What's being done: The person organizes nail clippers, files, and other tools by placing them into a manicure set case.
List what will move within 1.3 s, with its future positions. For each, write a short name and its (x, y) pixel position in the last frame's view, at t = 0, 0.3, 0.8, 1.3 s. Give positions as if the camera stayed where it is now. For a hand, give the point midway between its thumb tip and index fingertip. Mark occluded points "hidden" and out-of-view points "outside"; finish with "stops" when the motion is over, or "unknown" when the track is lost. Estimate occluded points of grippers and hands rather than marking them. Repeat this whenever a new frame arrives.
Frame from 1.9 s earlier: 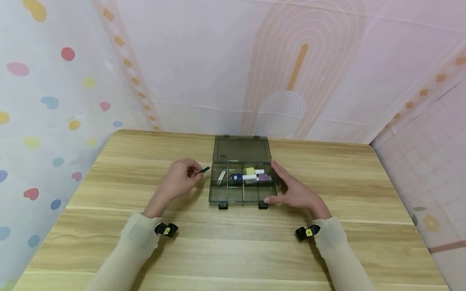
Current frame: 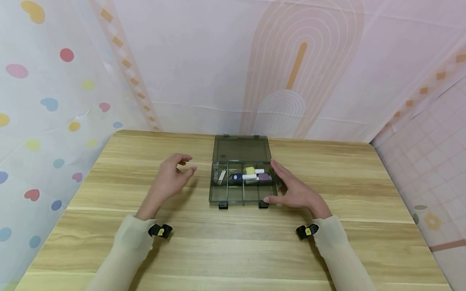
left hand: (184, 163) (174, 163) (161, 161) (160, 161)

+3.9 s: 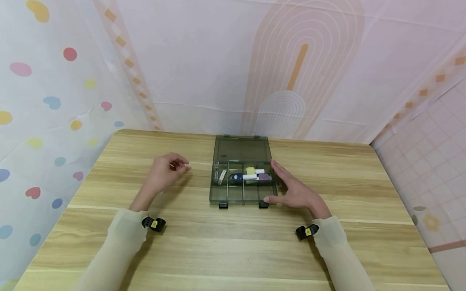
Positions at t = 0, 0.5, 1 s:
thin pale manicure stick: (186, 166) (202, 174) (218, 182)
left hand: (179, 166) (194, 174) (205, 180)

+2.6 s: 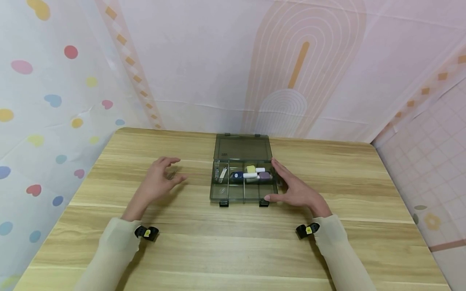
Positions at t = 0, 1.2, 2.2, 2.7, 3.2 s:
flat gray nail file: hidden (170, 179) (180, 174) (191, 170) (213, 168)
left hand: (173, 168) (162, 179) (168, 176) (178, 172) (198, 172)

